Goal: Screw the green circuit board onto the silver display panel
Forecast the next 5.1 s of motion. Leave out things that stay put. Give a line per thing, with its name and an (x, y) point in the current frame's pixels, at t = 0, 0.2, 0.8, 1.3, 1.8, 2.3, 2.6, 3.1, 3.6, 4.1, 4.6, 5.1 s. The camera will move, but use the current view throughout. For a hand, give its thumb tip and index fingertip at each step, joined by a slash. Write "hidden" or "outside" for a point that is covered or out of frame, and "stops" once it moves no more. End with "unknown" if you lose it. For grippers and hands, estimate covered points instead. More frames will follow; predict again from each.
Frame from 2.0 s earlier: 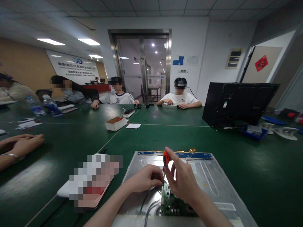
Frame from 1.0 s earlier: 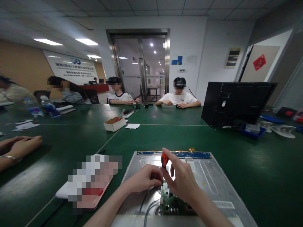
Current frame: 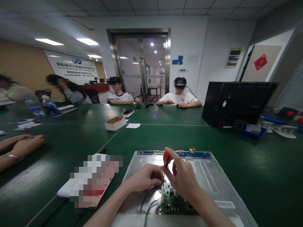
right hand: (165, 165)/(164, 150) (166, 167)/(165, 149) (167, 169)/(164, 149) (166, 168)/(163, 150) (165, 167)/(162, 150) (165, 166)/(163, 151) (167, 168)/(163, 150) (165, 168)/(162, 150) (165, 167)/(159, 152) (166, 166)/(162, 149) (168, 168)/(162, 150) (166, 164)/(158, 155)

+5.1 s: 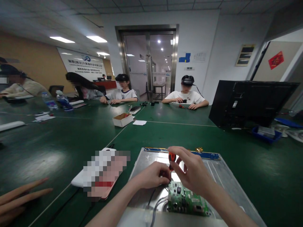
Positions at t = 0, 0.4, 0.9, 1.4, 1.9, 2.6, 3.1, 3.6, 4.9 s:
right hand: (174, 162)/(167, 153) (166, 160)/(172, 160) (172, 160)/(172, 156) (173, 162)/(171, 158) (174, 162)/(172, 157) (170, 161)/(170, 152) (166, 160)/(173, 158) (166, 168)/(170, 161) (163, 161)/(168, 154)

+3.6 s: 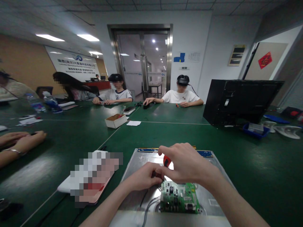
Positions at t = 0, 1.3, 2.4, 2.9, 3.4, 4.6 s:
right hand: (158, 168)/(163, 161) (155, 161)/(160, 155) (159, 159)/(164, 158) (158, 160)/(166, 157) (158, 162)/(162, 158) (158, 161)/(162, 159)

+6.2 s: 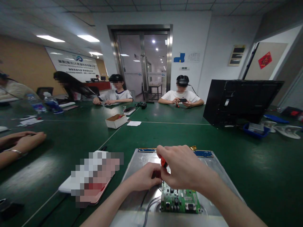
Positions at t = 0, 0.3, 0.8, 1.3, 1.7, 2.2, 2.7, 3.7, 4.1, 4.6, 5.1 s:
right hand: (160, 170)/(161, 162) (161, 163)/(162, 159) (162, 162)/(163, 157) (163, 160)/(163, 156) (159, 159)/(164, 156) (162, 159)/(162, 156) (161, 159)/(163, 156) (162, 162)/(160, 156) (162, 160)/(161, 155) (161, 163)/(163, 158) (160, 158)/(163, 154)

